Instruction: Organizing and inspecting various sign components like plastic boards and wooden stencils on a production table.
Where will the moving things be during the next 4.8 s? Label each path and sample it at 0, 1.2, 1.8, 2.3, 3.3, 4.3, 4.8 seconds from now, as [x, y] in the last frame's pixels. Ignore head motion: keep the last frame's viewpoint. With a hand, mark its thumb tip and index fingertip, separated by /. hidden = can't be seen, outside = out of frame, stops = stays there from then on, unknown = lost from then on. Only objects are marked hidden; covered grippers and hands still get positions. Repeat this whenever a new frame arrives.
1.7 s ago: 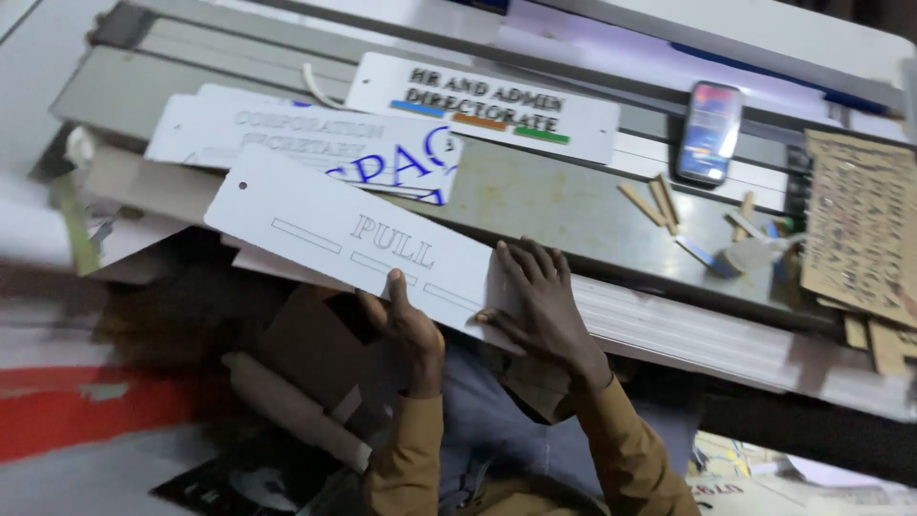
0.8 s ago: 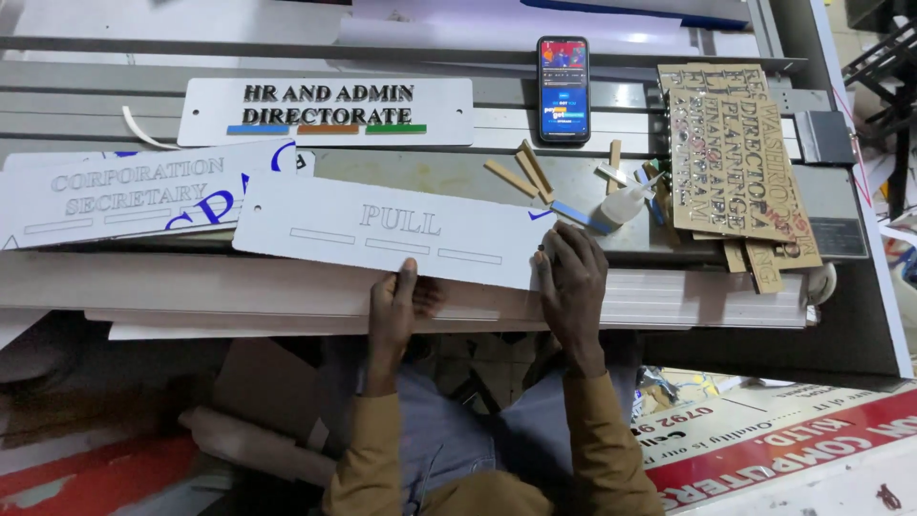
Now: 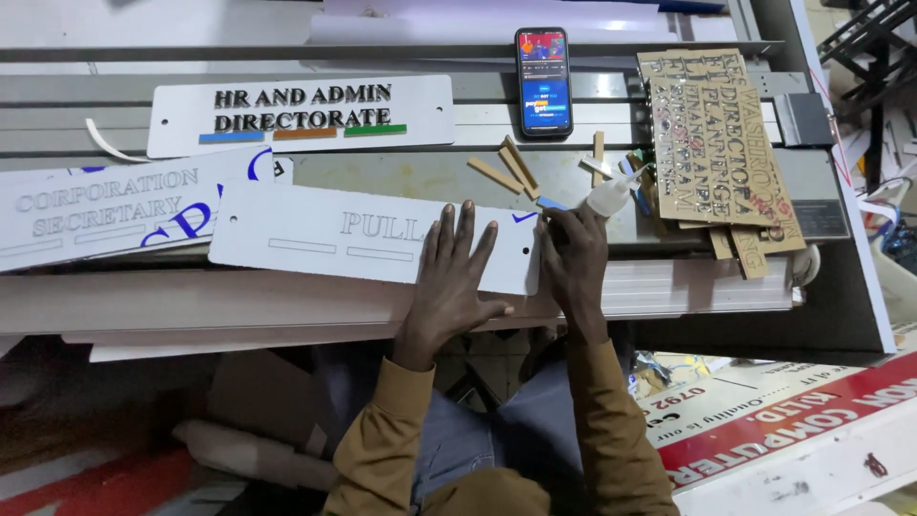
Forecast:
white PULL sign board: [377, 241] [432, 240] [439, 239] [437, 242] stops
small white glue bottle: [609, 196] [613, 189] [619, 188] [592, 172] [562, 177] stops
black and white protective film: hidden hidden hidden hidden [596, 233] [558, 232] [533, 249]
left hand: [517, 312]/[494, 224] [553, 294]/[551, 212] [560, 297]/[551, 221] [567, 296]/[549, 223] [558, 300]/[554, 228] [556, 296]/[547, 228] [536, 299]/[531, 205]
right hand: [540, 226]/[543, 211] [608, 197]/[632, 176] [615, 204]/[640, 177] [594, 179]/[609, 159] [597, 212]/[599, 208] [568, 248]/[567, 246] [533, 259]/[527, 267]

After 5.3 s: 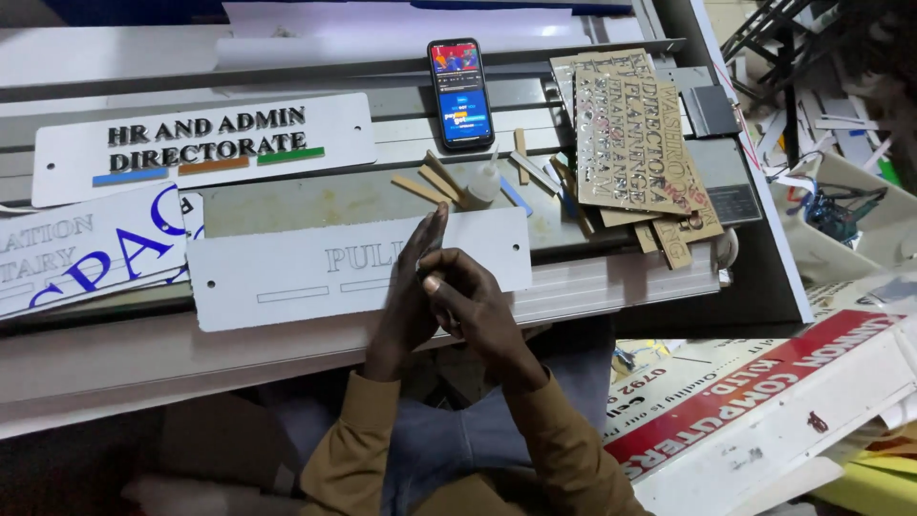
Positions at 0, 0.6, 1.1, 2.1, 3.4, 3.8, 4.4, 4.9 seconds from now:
black and white protective film: [430, 272] [424, 253] [430, 251] [433, 253] [344, 267] [322, 284] [337, 282] [323, 288]
left hand: [458, 268]/[445, 204] [431, 235]/[440, 217] [437, 234]/[445, 213] [439, 235]/[447, 214] [315, 254]/[339, 247] [248, 269]/[258, 255] [358, 317]/[320, 257] [315, 329]/[311, 290]
right hand: [429, 278]/[424, 265] [525, 293]/[541, 274] [540, 290]/[540, 277] [533, 289]/[528, 295] [386, 297]/[411, 223] [382, 308]/[405, 231] [380, 299]/[406, 231] [381, 294]/[407, 230]

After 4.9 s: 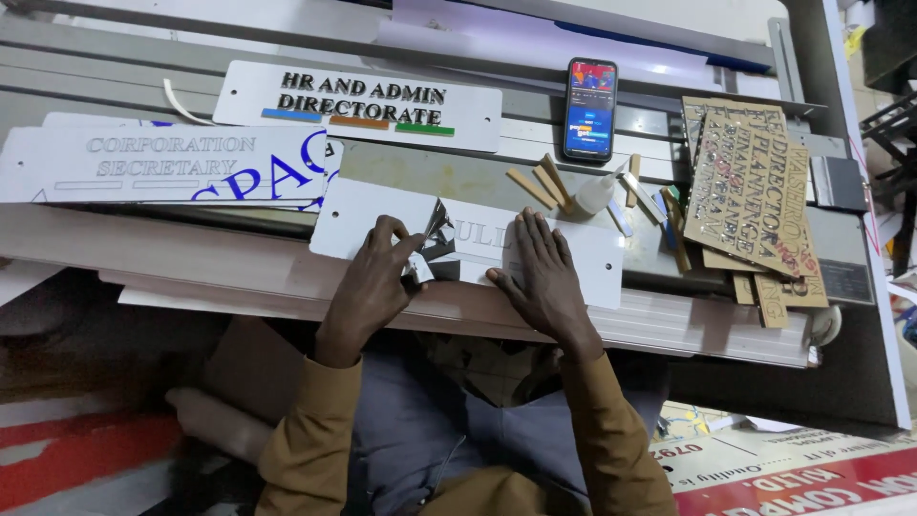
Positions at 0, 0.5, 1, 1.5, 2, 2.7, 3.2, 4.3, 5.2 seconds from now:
white PULL sign board: [467, 244] [466, 250] [471, 249] [497, 242] [503, 239] stops
black and white protective film: [434, 249] [431, 250] [363, 235] [373, 235] [429, 250] [465, 273] [471, 287] hidden [479, 286]
left hand: [417, 283]/[424, 247] [433, 265]/[437, 244] [359, 216]/[357, 206] [361, 216]/[361, 242] [410, 221]/[410, 249] [456, 259]/[488, 234] [428, 259]/[473, 257] [454, 268]/[473, 243] [445, 262]/[463, 262]
right hand: [482, 269]/[517, 220] [443, 268]/[450, 211] [432, 289]/[457, 212] [448, 275]/[482, 207] [461, 263]/[486, 194] [488, 295]/[471, 280] [495, 291]/[507, 274] [487, 272]/[472, 269] [508, 273]/[490, 270]

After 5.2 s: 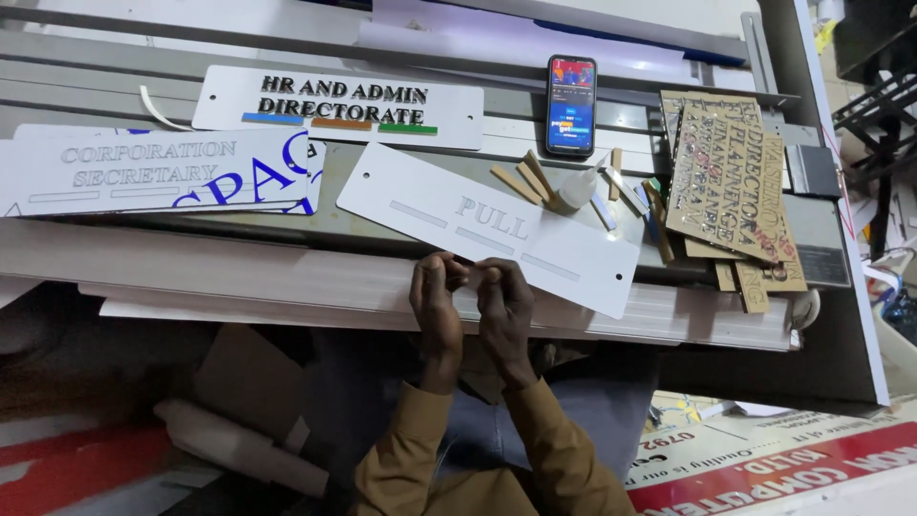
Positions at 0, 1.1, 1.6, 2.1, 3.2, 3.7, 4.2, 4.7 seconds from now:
black and white protective film: [467, 281] [487, 293] hidden hidden hidden hidden hidden hidden
left hand: [432, 258]/[450, 257] [472, 290]/[475, 269] [452, 247]/[455, 240] [429, 225]/[373, 188] [453, 217]/[448, 192] stops
right hand: [495, 266]/[477, 264] [542, 267]/[496, 239] [480, 264]/[480, 240] [431, 238]/[424, 222] [466, 199]/[462, 200] [472, 200]/[467, 202] [479, 202]/[470, 199] [466, 201]/[462, 195]

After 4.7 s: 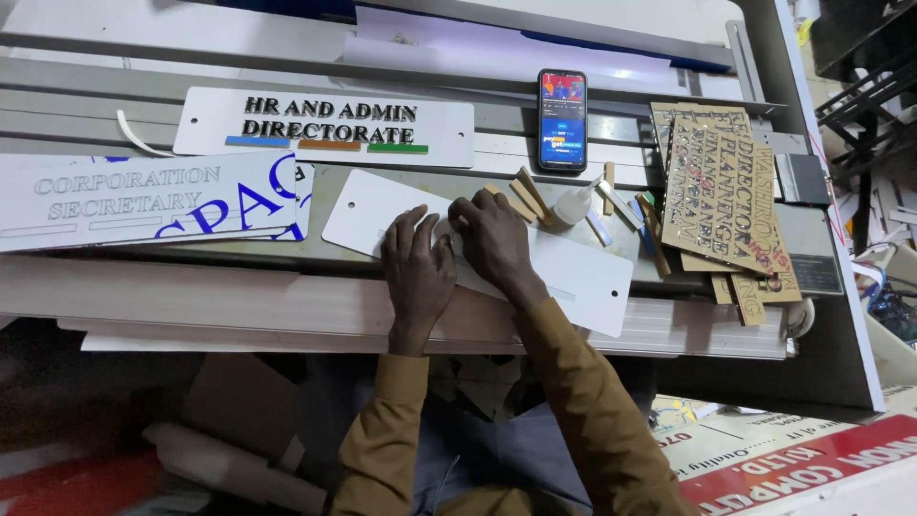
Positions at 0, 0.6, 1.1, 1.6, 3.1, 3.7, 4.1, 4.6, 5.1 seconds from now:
right hand: [460, 225]/[455, 219] [490, 232]/[488, 233] [469, 290]/[478, 280] [464, 239]/[468, 230] [470, 236]/[462, 232] [472, 235]/[467, 224] [463, 230]/[464, 223] [510, 258]/[505, 278] [483, 243]/[476, 234]

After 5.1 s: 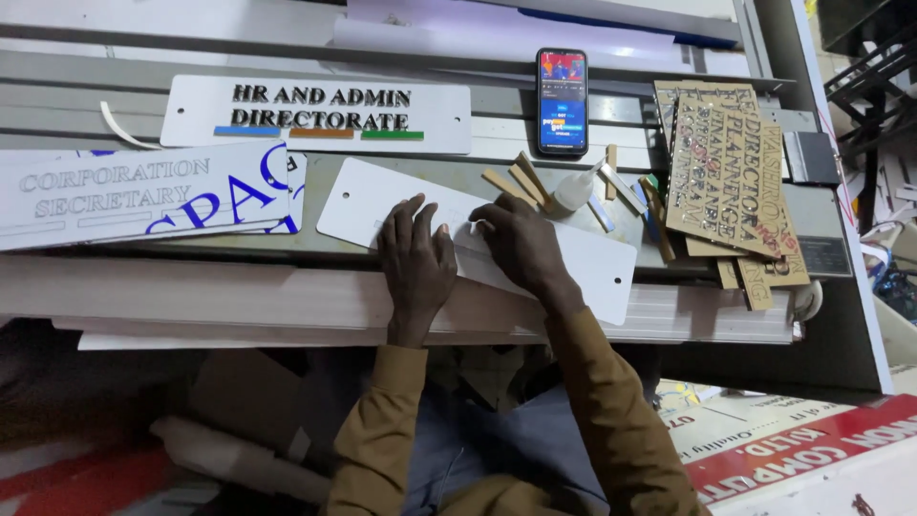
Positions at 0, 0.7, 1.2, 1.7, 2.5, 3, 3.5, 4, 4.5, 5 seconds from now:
right hand: [480, 229]/[473, 220] [479, 219]/[470, 213] [485, 224]/[473, 219] [476, 222]/[472, 216] [522, 232]/[519, 228] [497, 227]/[490, 221] [505, 228]/[497, 227] [505, 230]/[496, 229] [498, 233]/[491, 221] [526, 220]/[523, 222]

